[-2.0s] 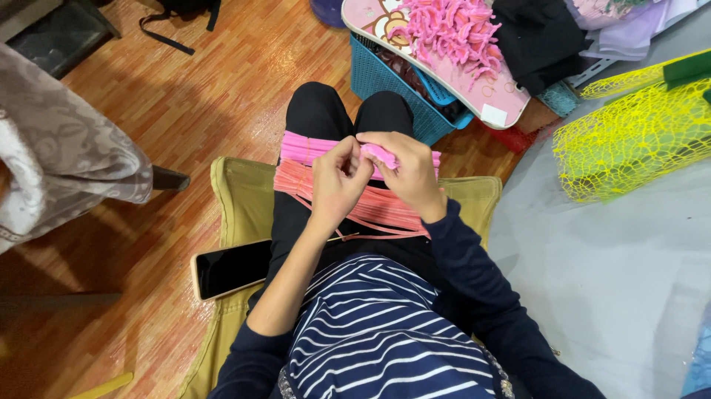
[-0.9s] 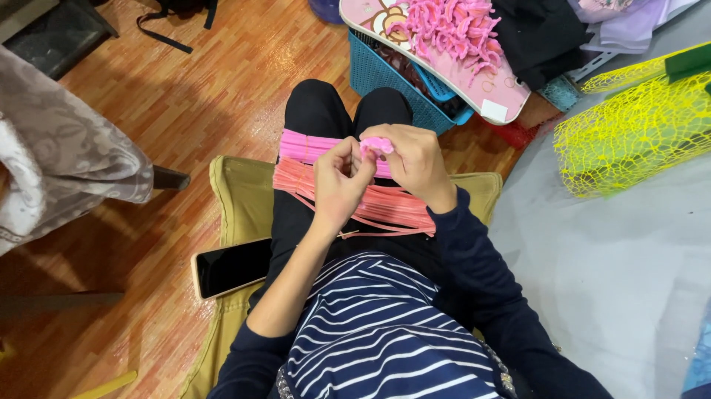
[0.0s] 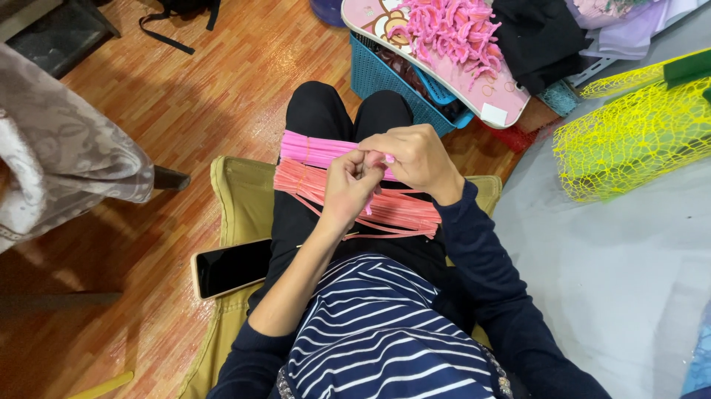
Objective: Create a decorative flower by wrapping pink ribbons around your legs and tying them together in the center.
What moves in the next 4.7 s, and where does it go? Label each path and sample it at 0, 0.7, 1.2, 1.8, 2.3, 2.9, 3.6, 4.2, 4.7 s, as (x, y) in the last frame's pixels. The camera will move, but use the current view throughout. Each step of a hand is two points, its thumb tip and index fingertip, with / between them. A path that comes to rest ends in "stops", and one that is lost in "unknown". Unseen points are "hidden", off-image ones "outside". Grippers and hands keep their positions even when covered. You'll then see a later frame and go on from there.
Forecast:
pink and coral pipe-cleaner petal: (387, 160) (384, 142) (381, 140) (378, 148) (376, 149) (379, 153) (374, 148) stops
left hand: (382, 167)/(385, 168) (376, 161)/(374, 147) (387, 158)/(381, 155) (385, 163)/(382, 164) (385, 161)/(381, 164) (389, 168)/(385, 169) (381, 156)/(376, 162) (388, 164)/(380, 158) (380, 169)/(372, 154)
right hand: (374, 146)/(361, 152) (395, 132)/(383, 131) (384, 154)/(388, 132) (378, 162)/(381, 144) (375, 164)/(379, 148) (374, 162)/(372, 158) (375, 168)/(378, 148) (375, 163)/(375, 137) (372, 164)/(371, 133)

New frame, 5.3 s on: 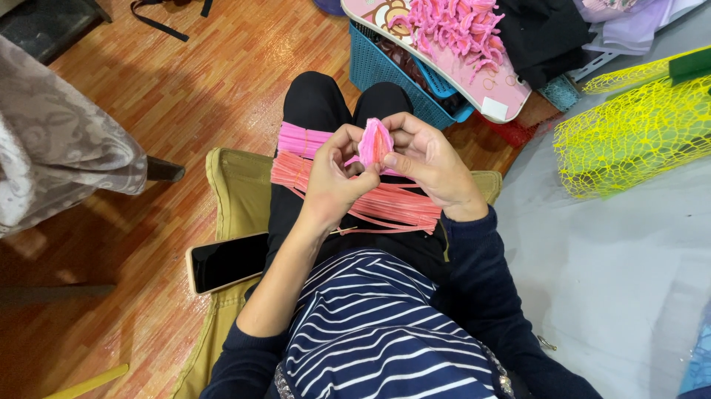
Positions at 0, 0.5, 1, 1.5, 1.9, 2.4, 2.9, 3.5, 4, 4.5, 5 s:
left hand: (383, 168)/(376, 149) (385, 164)/(377, 147) (388, 166)/(377, 146) (389, 164)/(380, 143) (379, 151)/(378, 152) (378, 159)/(377, 158) (384, 157)/(379, 162) (390, 161)/(386, 165) (389, 156)/(384, 154) (357, 134)/(360, 140) (349, 127)/(358, 134)
right hand: (375, 159)/(372, 127) (379, 154)/(373, 121) (376, 158)/(377, 117) (381, 156)/(376, 117) (379, 159)/(374, 114) (374, 165)/(376, 119) (377, 162)/(378, 119) (374, 166)/(375, 123) (373, 168)/(385, 121) (366, 163)/(362, 126) (371, 155)/(372, 158)

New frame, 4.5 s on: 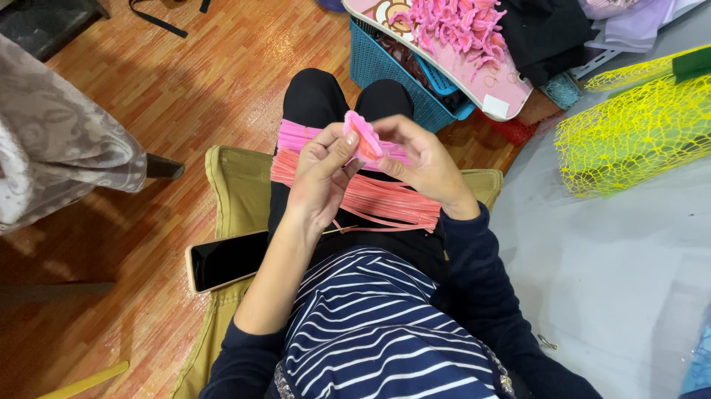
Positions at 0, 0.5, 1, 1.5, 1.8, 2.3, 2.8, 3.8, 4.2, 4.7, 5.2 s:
pink and coral pipe-cleaner petal: (362, 137) (363, 138) (360, 147) (359, 148) (373, 143) (370, 157) (377, 174) (382, 125) (454, 40) hidden hidden
left hand: (358, 131)/(361, 137) (351, 124)/(359, 131) (344, 120)/(346, 128) (342, 126)/(348, 133) (377, 145)/(384, 135) (376, 146)/(377, 157) (386, 176)/(379, 176) (360, 145)/(352, 109) (347, 151)/(340, 123) (333, 149)/(346, 132) (336, 148)/(347, 142)
right hand: (368, 161)/(364, 123) (372, 153)/(373, 156) (370, 160)/(372, 158) (372, 155)/(375, 151) (369, 157)/(377, 153) (369, 164)/(371, 159) (387, 161)/(392, 181) (394, 129)/(394, 134) (451, 40)/(451, 37) (354, 202)/(356, 201) (365, 184)/(360, 182)

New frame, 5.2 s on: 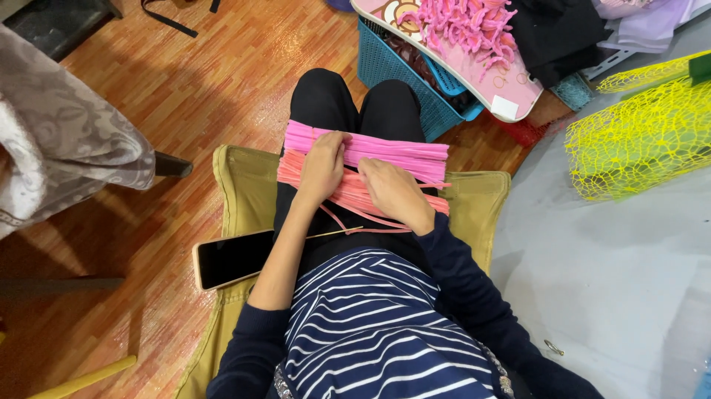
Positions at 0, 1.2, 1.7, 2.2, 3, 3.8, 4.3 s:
pair of pink and coral pipe cleaners: (383, 180) (361, 160) (360, 157) (362, 156) (359, 155) (414, 122) (351, 124)
left hand: (340, 146)/(351, 140) (331, 150)/(344, 137) (339, 150)/(347, 145) (342, 153)/(342, 152) (339, 163)/(338, 154) (339, 121)/(333, 102) (331, 107)/(350, 95)
right hand: (368, 182)/(363, 180) (367, 160)/(366, 158) (374, 155)/(365, 144) (366, 159)/(362, 150) (363, 155)/(361, 151) (447, 146)/(449, 161) (384, 155)/(385, 163)

